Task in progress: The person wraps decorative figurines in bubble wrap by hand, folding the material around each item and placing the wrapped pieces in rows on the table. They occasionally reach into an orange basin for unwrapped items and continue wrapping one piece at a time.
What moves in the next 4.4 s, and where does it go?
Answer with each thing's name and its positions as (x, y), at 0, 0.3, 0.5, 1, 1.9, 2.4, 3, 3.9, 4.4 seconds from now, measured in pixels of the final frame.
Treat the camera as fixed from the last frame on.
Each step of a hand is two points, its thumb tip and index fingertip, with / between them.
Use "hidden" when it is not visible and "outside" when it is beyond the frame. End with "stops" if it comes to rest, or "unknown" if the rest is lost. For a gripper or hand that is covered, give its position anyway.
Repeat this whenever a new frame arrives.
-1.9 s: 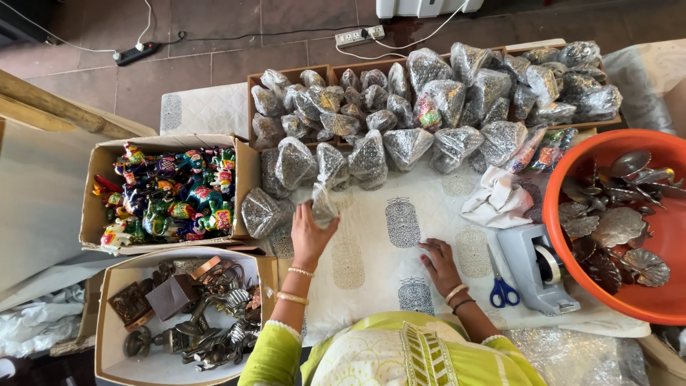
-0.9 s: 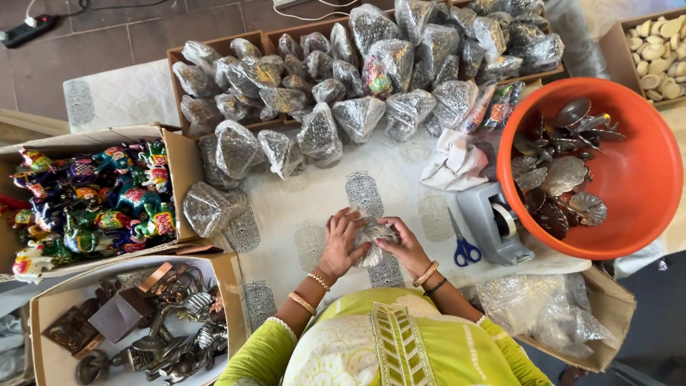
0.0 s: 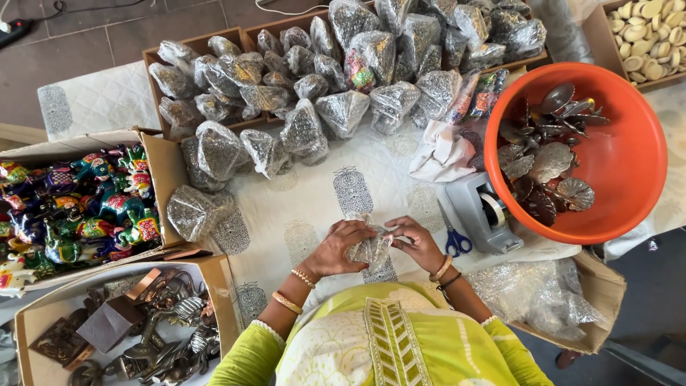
piece of clear tape: hidden hidden hidden hidden hidden hidden (510, 232) (517, 247) (461, 249)
left hand: (365, 270)/(374, 235) (360, 275)/(375, 241) (359, 273)/(373, 236) (355, 269)/(370, 235) (354, 270)/(381, 249) (356, 266)/(382, 243) (355, 251)/(382, 230) (352, 258)/(380, 239) (351, 263)/(379, 244)
right hand: (390, 244)/(385, 237) (385, 247)/(381, 241) (385, 249)/(380, 243) (382, 246)/(379, 242) (372, 234)/(375, 229) (521, 215)/(526, 215) (515, 236)/(518, 236) (525, 247)/(525, 245) (464, 248)/(461, 249)

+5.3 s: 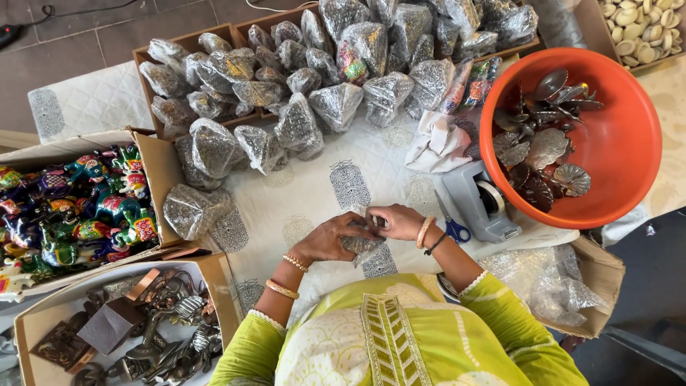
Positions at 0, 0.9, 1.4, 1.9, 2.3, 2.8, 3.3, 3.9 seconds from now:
small bubble-wrapped figurine: (362, 236) (366, 234) (355, 220) (356, 217) (303, 213) (236, 196) (233, 190) (236, 186)
left hand: (351, 258)/(376, 240) (354, 252)/(373, 231) (351, 233)/(358, 203) (359, 226)/(357, 203) (293, 216)/(294, 204) (227, 196)/(219, 190) (235, 194)/(207, 189) (238, 205)/(239, 209)
right hand: (376, 232)/(375, 226) (373, 227)/(380, 217) (405, 201)/(397, 213) (398, 214)/(396, 218) stops

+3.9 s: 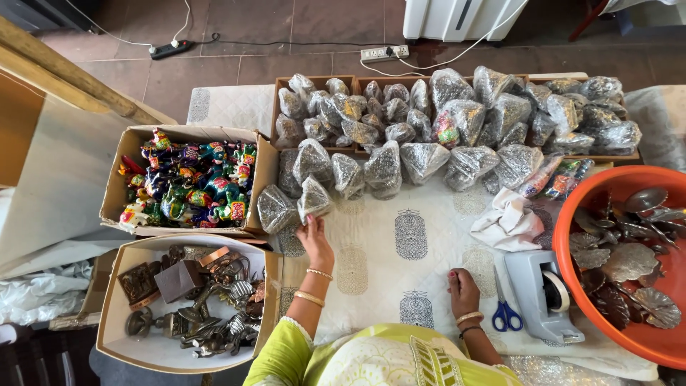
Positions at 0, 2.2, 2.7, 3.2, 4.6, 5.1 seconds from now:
clear bubble wrap sheet: hidden hidden hidden hidden (547, 303) (479, 244)
right hand: (451, 272)/(450, 276) (551, 352)/(562, 345) outside outside outside outside

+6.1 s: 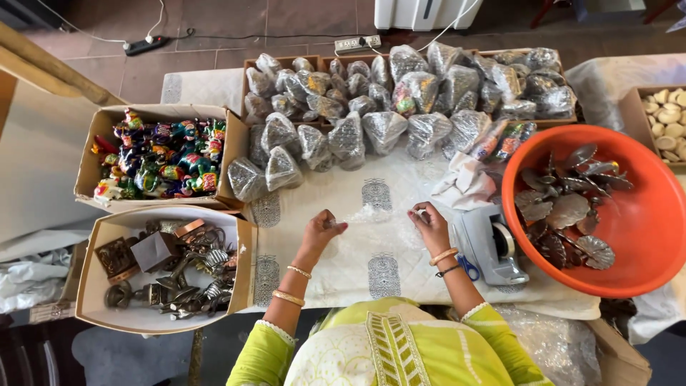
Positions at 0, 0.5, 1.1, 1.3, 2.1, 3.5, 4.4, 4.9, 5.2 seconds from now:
clear bubble wrap sheet: (375, 223) (379, 223) (374, 228) (374, 227) (372, 227) (379, 215) (386, 216) (393, 223) (386, 223)
left hand: (346, 226)/(335, 226) (378, 234)/(369, 209) (367, 216)/(359, 217) (359, 215)/(359, 215) (357, 212)/(354, 209) (340, 202)/(339, 199) (360, 226)/(349, 213) (365, 229)/(360, 225) (379, 241)/(375, 230)
right hand: (410, 213)/(413, 214) (379, 227)/(382, 212) (380, 225)/(382, 210) (385, 224)/(392, 216) (385, 218)/(391, 214) (419, 203)/(421, 207) (418, 210)/(433, 199) (425, 227)/(434, 216) (390, 220)/(375, 203)

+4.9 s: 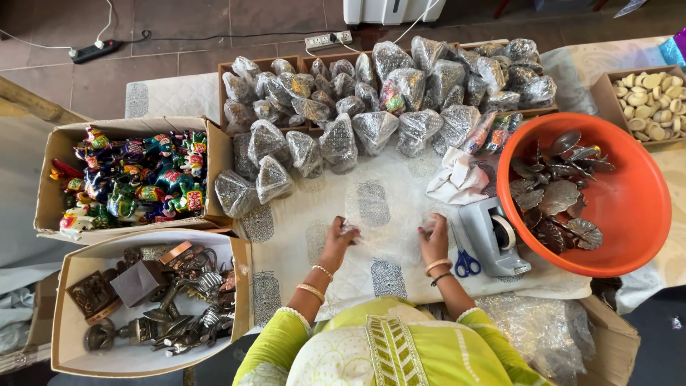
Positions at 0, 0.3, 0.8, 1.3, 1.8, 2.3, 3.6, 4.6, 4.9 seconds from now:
clear bubble wrap sheet: (386, 223) (379, 223) (364, 227) (359, 225) (354, 224) (367, 216) (380, 214) (372, 214) (374, 219)
left hand: (358, 230)/(352, 225) (371, 242)/(368, 230) (335, 253)/(329, 253) (324, 251)/(322, 248) (313, 235)/(313, 236) (346, 227)/(340, 213) (348, 240)/(344, 224) (319, 231)/(319, 223) (378, 236)/(374, 205)
right hand: (418, 226)/(427, 216) (383, 220)/(368, 202) (368, 222)/(365, 199) (372, 214)/(366, 197) (366, 211)/(364, 210) (383, 197)/(384, 188) (390, 235)/(399, 208) (386, 236)/(396, 208) (385, 230)/(389, 214)

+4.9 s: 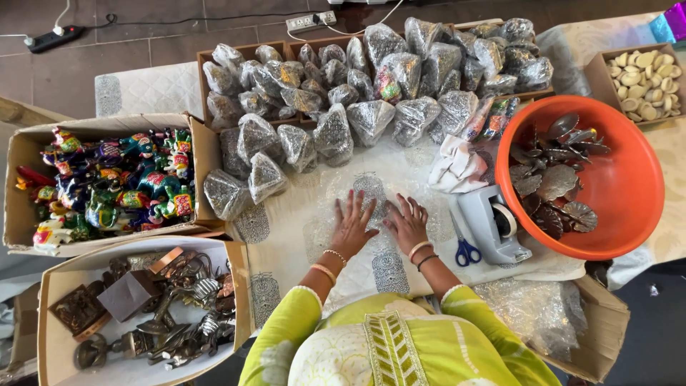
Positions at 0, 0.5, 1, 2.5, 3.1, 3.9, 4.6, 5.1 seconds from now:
clear bubble wrap sheet: (373, 212) (375, 208) (376, 209) (382, 200) (383, 207) (382, 212) stops
left hand: (378, 230)/(373, 199) (377, 235)/(370, 202) (376, 236)/(370, 203) (392, 219)/(386, 187) (392, 210)/(379, 180) (389, 227)/(393, 205) (369, 238)/(366, 216) (367, 242)/(365, 218)
right hand: (384, 223)/(388, 206) (386, 225)/(389, 200) (386, 225)/(389, 200) (411, 180)/(409, 172) (448, 234)/(441, 235) (418, 232)/(407, 219) (416, 237)/(409, 218) (415, 239)/(409, 218)

